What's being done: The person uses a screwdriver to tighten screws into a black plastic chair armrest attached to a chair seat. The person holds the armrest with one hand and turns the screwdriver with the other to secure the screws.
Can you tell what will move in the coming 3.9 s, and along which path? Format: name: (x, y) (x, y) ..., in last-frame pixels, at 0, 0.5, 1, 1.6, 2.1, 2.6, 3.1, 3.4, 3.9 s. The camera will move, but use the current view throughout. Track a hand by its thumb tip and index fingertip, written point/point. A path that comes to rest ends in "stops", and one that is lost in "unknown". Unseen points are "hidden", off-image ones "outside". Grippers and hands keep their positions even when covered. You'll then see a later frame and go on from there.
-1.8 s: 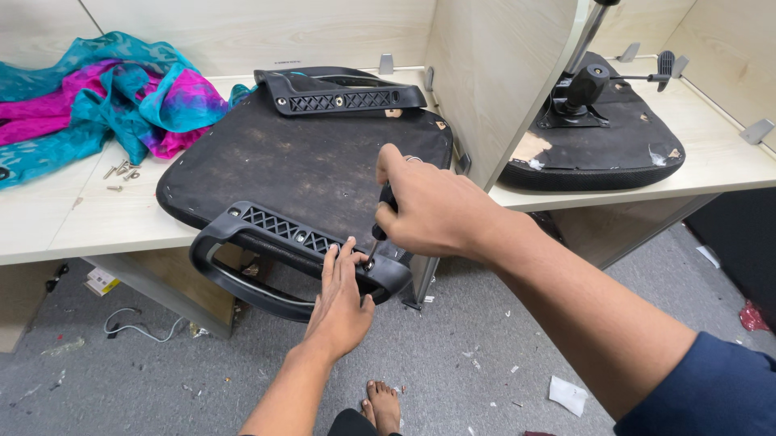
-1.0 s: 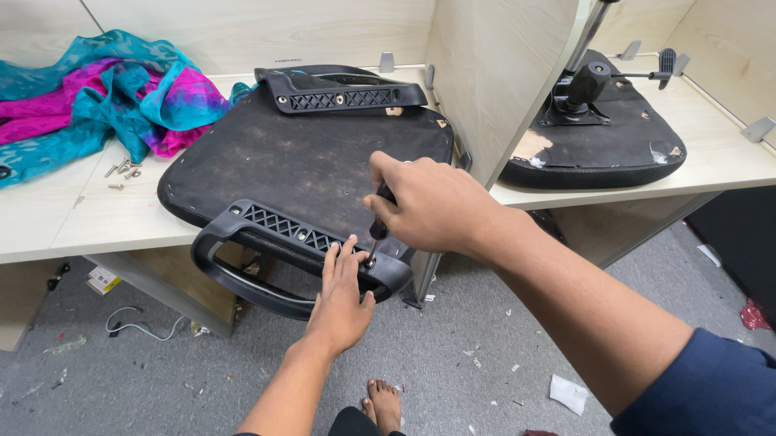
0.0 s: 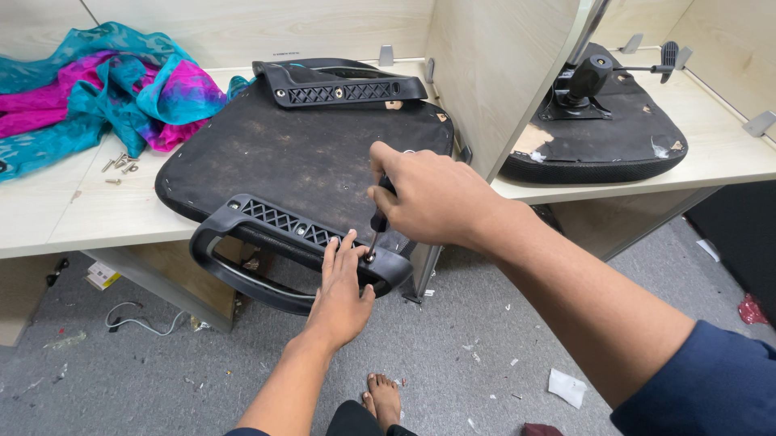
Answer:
right hand: (380, 196)/(391, 178) (378, 193)/(399, 175) (382, 198)/(390, 174) (375, 197)/(384, 167) (367, 194)/(390, 183) (367, 199)/(379, 172) (381, 199)/(390, 184) (390, 200)/(395, 178) (377, 178)/(387, 168)

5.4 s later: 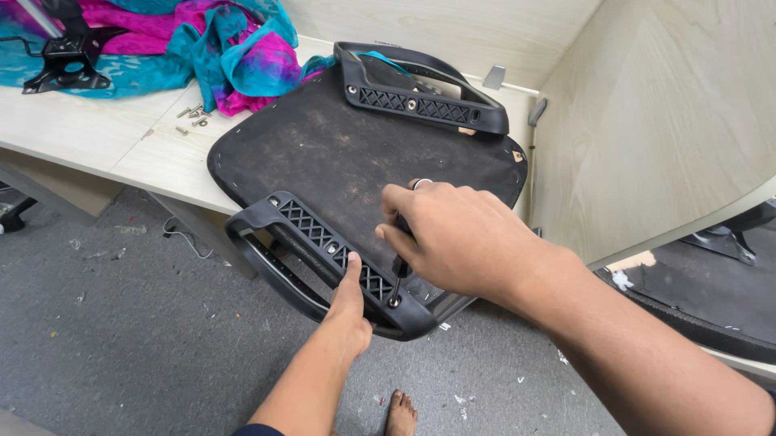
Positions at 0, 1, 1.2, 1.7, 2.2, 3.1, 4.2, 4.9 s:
black-handled screwdriver: (401, 258) (419, 261) (414, 259) (415, 261) (413, 251) (417, 245) (441, 245) (444, 252)
silver screw: (394, 302) (404, 301) (405, 303) (407, 302) (401, 300) (416, 288) (435, 285) (436, 293)
left hand: (353, 254)/(359, 281) (390, 306)/(347, 294) (388, 301)/(346, 295) (393, 300)/(351, 293) (389, 293)/(371, 312) (393, 296)/(388, 306) (403, 284)/(392, 296) (400, 287)/(386, 301)
right hand: (390, 233)/(401, 219) (420, 254)/(433, 235) (400, 254)/(400, 217) (402, 234)/(413, 224) (406, 237)/(396, 206) (410, 251)/(407, 229) (435, 245)/(444, 238) (440, 246)/(447, 231)

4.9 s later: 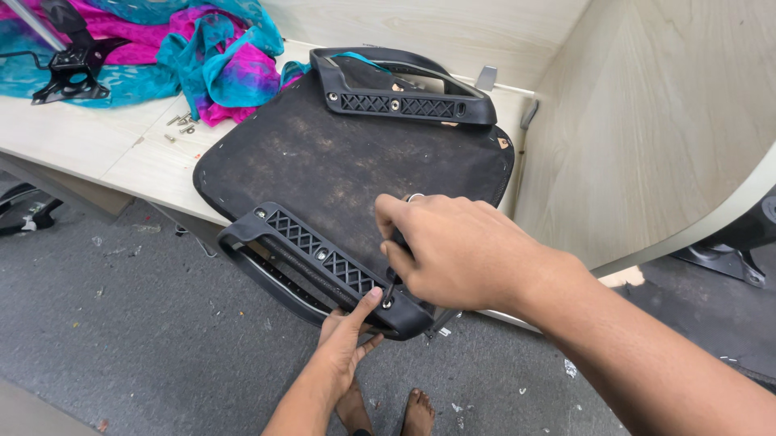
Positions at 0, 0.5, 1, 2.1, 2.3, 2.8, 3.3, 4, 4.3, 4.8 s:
black-handled screwdriver: (395, 262) (397, 263) (392, 264) (391, 265) (394, 267) (408, 261) (412, 246) (407, 227) (405, 230) (407, 245)
silver screw: (387, 304) (386, 303) (384, 309) (383, 307) (386, 309) (391, 305) (389, 296) (396, 279) (392, 273) (374, 276)
left hand: (377, 292)/(369, 305) (378, 288)/(367, 303) (378, 283)/(371, 302) (376, 293)/(359, 293) (373, 291)/(354, 292) (360, 267)/(358, 285) (356, 264)/(347, 294) (352, 248)/(348, 311) (362, 247)/(353, 263) (352, 246)/(360, 240)
right hand: (389, 256)/(401, 239) (398, 244)/(415, 235) (389, 242)/(392, 210) (384, 241)/(401, 227) (392, 245)/(399, 228) (405, 237)/(424, 227) (407, 222)/(428, 218) (391, 195)/(415, 198) (393, 204)/(411, 212) (403, 235)/(425, 242)

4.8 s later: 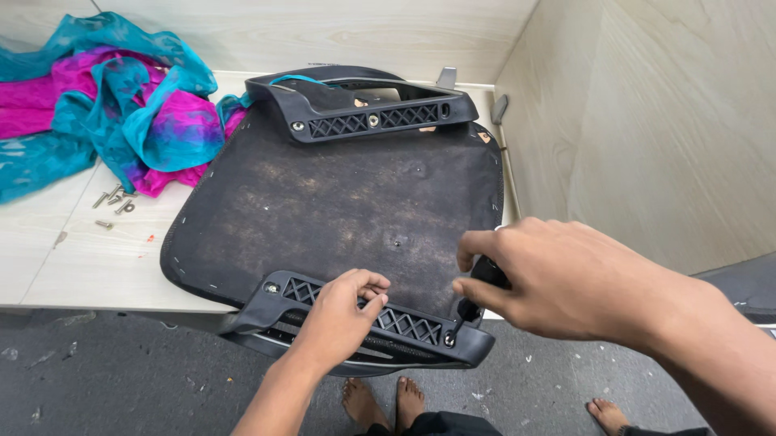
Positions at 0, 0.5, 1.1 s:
black-handled screwdriver: (475, 297) (493, 310) (461, 283)
left hand: (385, 296)/(387, 286) (366, 301)/(373, 293) (332, 283)/(341, 275)
right hand: (474, 290)/(488, 286) (482, 323)/(470, 280) (453, 266)/(468, 260)

